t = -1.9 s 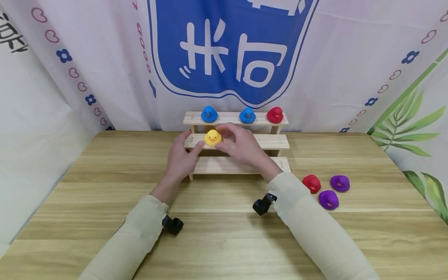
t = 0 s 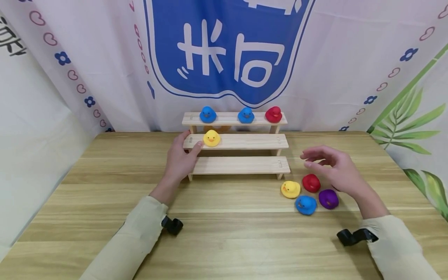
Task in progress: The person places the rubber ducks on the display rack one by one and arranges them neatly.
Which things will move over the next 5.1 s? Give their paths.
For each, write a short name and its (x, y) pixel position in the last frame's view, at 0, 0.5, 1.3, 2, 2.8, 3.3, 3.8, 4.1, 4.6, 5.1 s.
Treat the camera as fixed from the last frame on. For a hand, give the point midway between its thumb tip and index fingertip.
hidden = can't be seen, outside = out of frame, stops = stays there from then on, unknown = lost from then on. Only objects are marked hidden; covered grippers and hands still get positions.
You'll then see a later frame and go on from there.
red rubber duck: (311, 184) (311, 184) (311, 184) (308, 182) (304, 165) (292, 154) (274, 143) (263, 139) (249, 139) (249, 139)
right hand: (297, 158) (304, 168) (301, 181) (297, 183) (295, 166) (284, 154) (266, 143) (255, 138) (242, 138) (242, 138)

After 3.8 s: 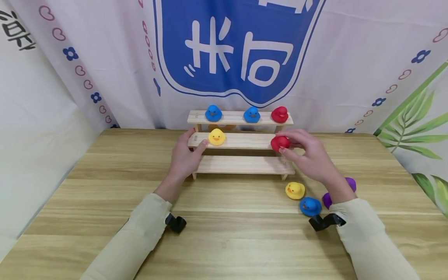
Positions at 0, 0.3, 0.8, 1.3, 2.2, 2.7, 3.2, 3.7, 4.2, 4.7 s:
red rubber duck: (281, 144) (269, 139) (255, 139) stops
right hand: (272, 143) (261, 138) (247, 137) (248, 138) (251, 141) (276, 143) (309, 148) (333, 159) (341, 167) (340, 173)

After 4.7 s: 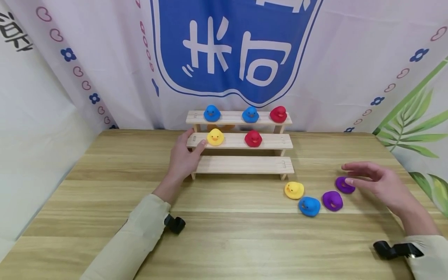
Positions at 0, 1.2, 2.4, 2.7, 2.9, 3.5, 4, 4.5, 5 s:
purple rubber duck: (344, 184) (345, 175) (312, 146) (296, 138) (288, 138) (281, 138) stops
right hand: (339, 172) (333, 174) (304, 143) (288, 135) (280, 135) (274, 136) (275, 135) (286, 139) (306, 155)

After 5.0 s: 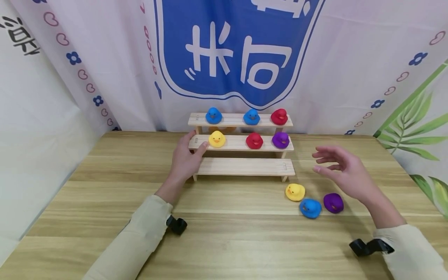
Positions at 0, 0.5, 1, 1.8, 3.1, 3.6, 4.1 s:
purple rubber duck: (333, 203) (333, 203) (333, 203) (334, 200) (314, 174) (289, 166) (262, 164)
right hand: (307, 157) (322, 181) (319, 201) (321, 199) (306, 172) (282, 165) (256, 163)

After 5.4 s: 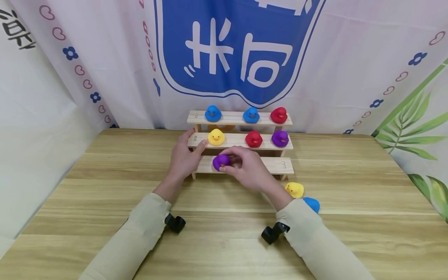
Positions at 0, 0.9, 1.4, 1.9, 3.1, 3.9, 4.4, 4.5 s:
right hand: (214, 162) (214, 163) (223, 166) (243, 168) (284, 181) (279, 191) (281, 187) (281, 186)

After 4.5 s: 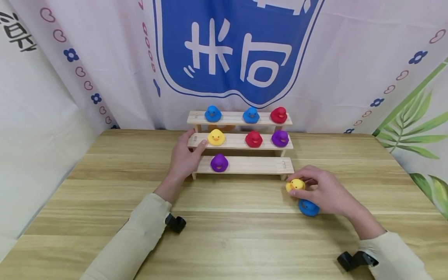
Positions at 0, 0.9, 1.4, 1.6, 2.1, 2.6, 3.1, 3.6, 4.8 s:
yellow rubber duck: (295, 186) (274, 170) (261, 167) (258, 165) stops
right hand: (281, 186) (264, 170) (253, 166) (251, 164) (251, 162) (266, 167) (288, 179) (295, 198) (294, 205)

